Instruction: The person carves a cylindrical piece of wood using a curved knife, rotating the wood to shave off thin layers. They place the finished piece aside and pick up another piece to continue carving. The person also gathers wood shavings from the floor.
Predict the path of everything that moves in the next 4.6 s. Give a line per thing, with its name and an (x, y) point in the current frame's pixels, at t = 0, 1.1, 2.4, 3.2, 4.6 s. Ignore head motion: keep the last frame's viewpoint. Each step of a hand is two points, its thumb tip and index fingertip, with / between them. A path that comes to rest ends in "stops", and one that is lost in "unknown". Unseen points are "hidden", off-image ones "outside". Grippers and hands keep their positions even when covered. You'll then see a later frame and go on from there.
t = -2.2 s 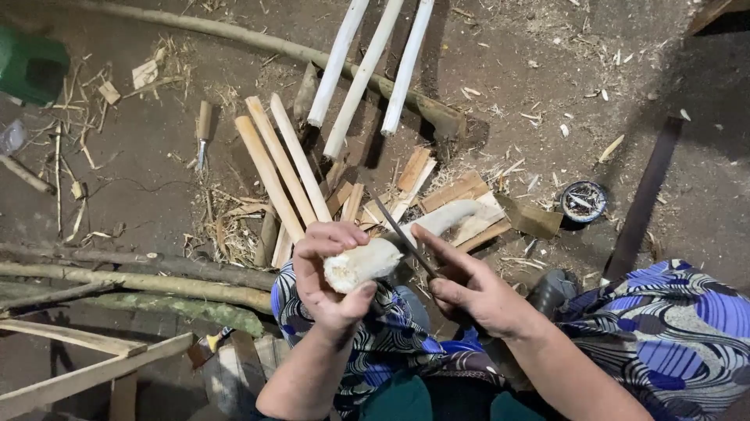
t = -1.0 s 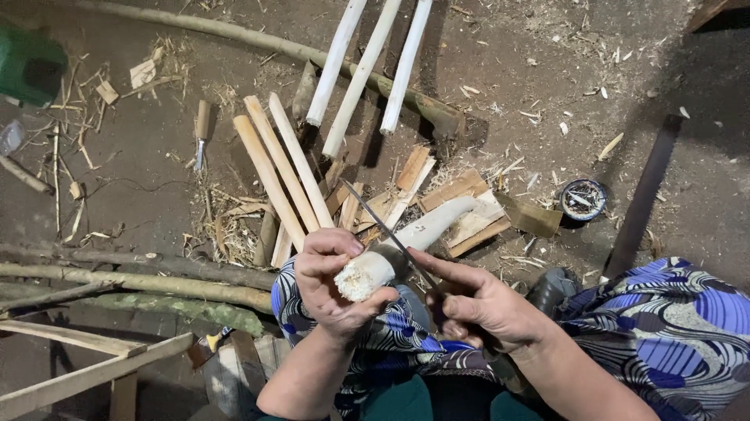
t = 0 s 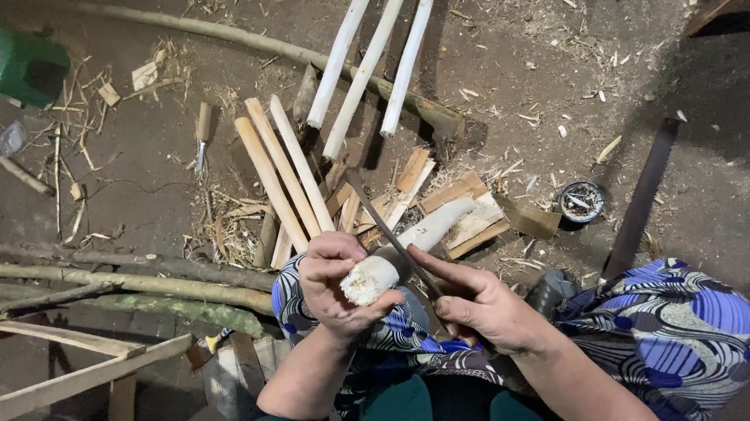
curved billhook knife: (423, 276) (434, 248) (424, 270) (417, 270) (430, 241)
peeled white wooden stick: (414, 240) (408, 237) (415, 240) (411, 237) (393, 230)
left hand: (401, 297)/(348, 260) (370, 274)/(344, 241) (395, 291)/(356, 256) (379, 271)/(349, 233) (340, 235)/(315, 234)
right hand: (438, 304)/(415, 253) (434, 264)/(424, 223) (432, 299)/(413, 243) (423, 288)/(409, 239) (428, 249)/(443, 210)

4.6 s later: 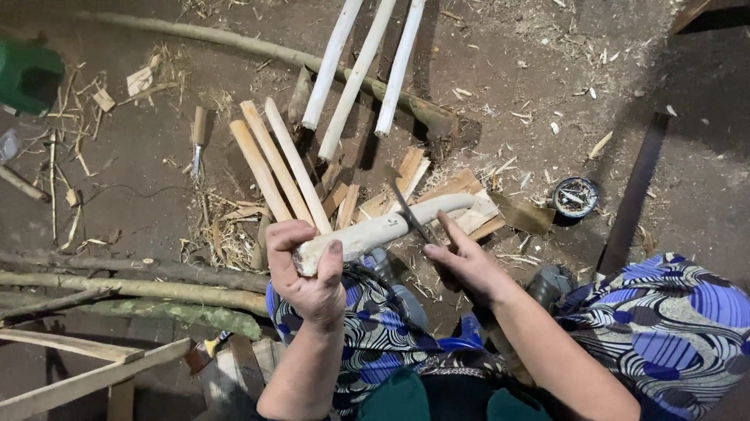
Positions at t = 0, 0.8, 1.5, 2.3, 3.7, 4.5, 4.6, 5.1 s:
curved billhook knife: (427, 239) (411, 252) (419, 244) (437, 232) (416, 240) (430, 228) (444, 223) (420, 247)
left hand: (338, 232)/(312, 232) (315, 235)/(294, 201) (329, 279)/(309, 251) (330, 266)/(301, 243) (356, 284)/(328, 257) (333, 277)/(306, 241) (328, 270)/(299, 238) (357, 249)/(304, 247)
right hand: (425, 247)/(439, 209) (408, 265)/(426, 222) (417, 252)/(434, 216) (429, 235)/(433, 212) (417, 251)/(411, 220) (426, 235)/(420, 212) (438, 226)/(436, 203) (419, 260)/(415, 221)

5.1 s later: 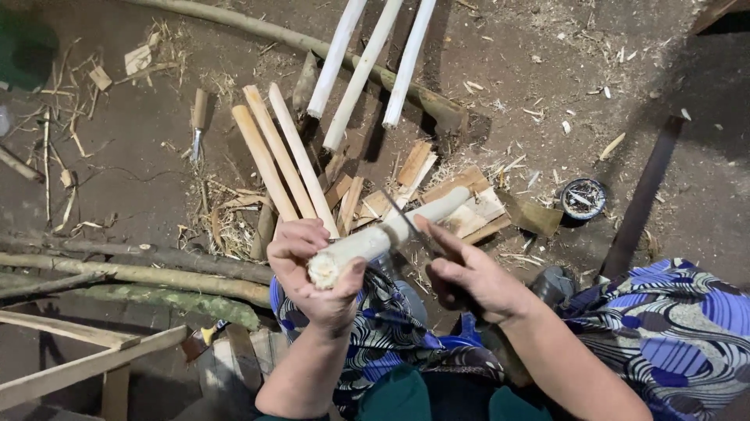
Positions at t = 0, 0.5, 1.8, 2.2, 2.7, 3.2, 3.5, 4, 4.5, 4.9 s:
curved billhook knife: (427, 247) (409, 256) (431, 229) (422, 236) (435, 224) (449, 217) (470, 213) (569, 223) (572, 237) (507, 251)
peeled white wooden stick: (396, 230) (403, 234) (387, 224) (382, 220) (382, 224) (370, 213) (372, 213) (347, 214) (332, 225) (290, 236)
left hand: (366, 249)/(311, 245) (386, 265)/(325, 262) (330, 237)/(285, 235) (322, 235)/(292, 235) (344, 229)/(310, 220) (299, 205)/(321, 197) (276, 215)/(304, 205) (215, 230)/(254, 213) (246, 227)/(271, 212) (275, 224)/(281, 218)
right hand: (426, 260)/(421, 219) (417, 271)/(400, 228) (423, 234)/(427, 206) (421, 236)/(442, 209) (430, 228)/(455, 210) (447, 220)/(470, 194) (463, 222)/(470, 192) (574, 204)/(563, 175) (606, 199)/(562, 259) (519, 230)/(502, 259)

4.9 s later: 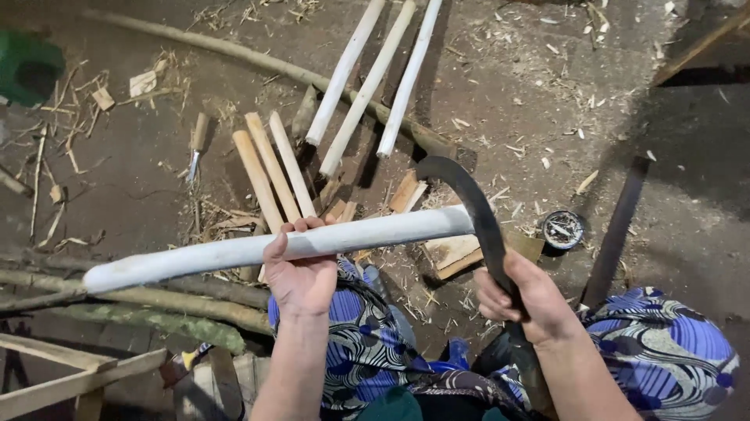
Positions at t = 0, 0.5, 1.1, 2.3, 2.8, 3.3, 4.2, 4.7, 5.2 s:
curved billhook knife: (498, 263) (447, 262) (484, 244) (457, 252) (481, 241) (476, 248) (515, 252) (495, 251) (486, 244)
peeled white wooden stick: (293, 246) (259, 259) (255, 255) (270, 251) (257, 253) (222, 249) (248, 227) (282, 193) (294, 188)
left hand: (280, 233)/(284, 227) (306, 250)/(295, 240) (308, 245)/(294, 234) (296, 233)/(299, 229) (284, 238)/(280, 232) (316, 242)/(288, 230) (244, 177)/(226, 179) (289, 194)/(274, 198) (305, 197)/(286, 180)
right hand: (509, 243)/(493, 271) (437, 271)/(460, 219) (474, 249)/(496, 207) (449, 263)/(496, 227) (472, 252)/(484, 226) (470, 253)/(488, 223) (510, 271)/(515, 241) (487, 262)/(496, 241) (478, 257)/(490, 235)

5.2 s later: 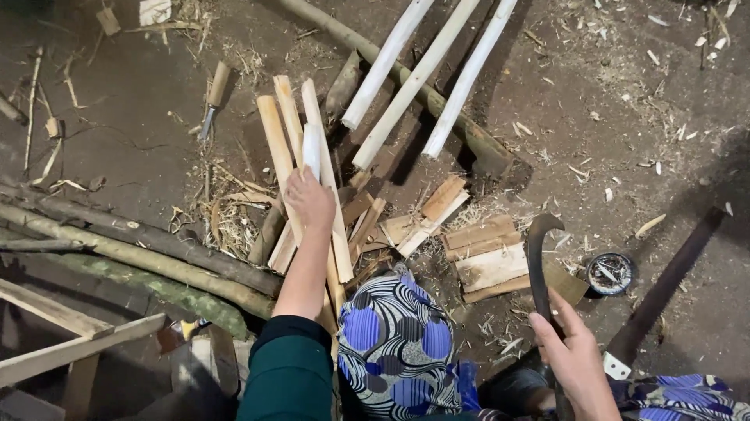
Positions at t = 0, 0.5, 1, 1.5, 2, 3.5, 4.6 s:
curved billhook knife: (541, 304) (549, 311) (547, 316) (551, 320) (600, 420) (588, 378) (606, 381)
peeled white wooden stick: (313, 175) (307, 214) stops
peeled pale wooden stick: (389, 53) (389, 53) (392, 45) (369, 78) (519, 334) (514, 360) (536, 343)
left hand: (324, 190)/(306, 168) (360, 139)/(336, 133) (363, 116)/(345, 112) (237, 53)/outside (523, 344)/(545, 309) (555, 364)/(566, 310) (575, 369)/(539, 288)
right hand: (532, 320)/(545, 290) (539, 321)/(564, 287) (541, 324)/(560, 293) (544, 333)/(563, 296) outside/(609, 329) (596, 409)/(561, 346) (617, 389)/(578, 351)

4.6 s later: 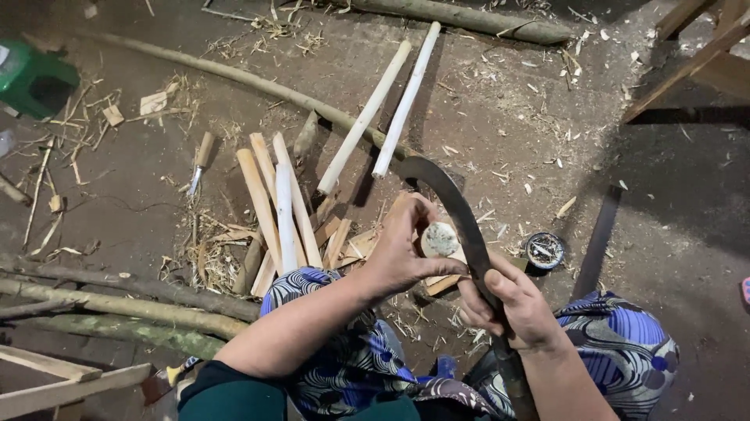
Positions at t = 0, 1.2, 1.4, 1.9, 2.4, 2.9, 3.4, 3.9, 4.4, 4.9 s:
curved billhook knife: (482, 269) (498, 264) (490, 265) (491, 263) (477, 266) (497, 245) (404, 320) (415, 287) (423, 275) (418, 276)
peeled pale wooden stick: (430, 248) (418, 255) (419, 257) (422, 258) (432, 250) (440, 239) (417, 263) (411, 261) (405, 256) (396, 259)
left hand: (464, 268)/(434, 219) (437, 231)/(446, 207) (439, 235)/(456, 216) (451, 258)/(445, 221) (450, 265)/(439, 228) (412, 258)/(381, 219) (390, 316)/(347, 275) (377, 296)/(336, 271) (365, 282)/(329, 261) (336, 276)/(309, 258)
right hand: (490, 273)/(461, 252) (507, 264)/(482, 229) (497, 275)/(473, 227) (497, 270)/(481, 228) (481, 274)/(467, 234) (496, 247)/(501, 208) (401, 336)/(412, 254) (420, 295)/(433, 249) (424, 277)/(439, 246) (421, 278)/(440, 254)

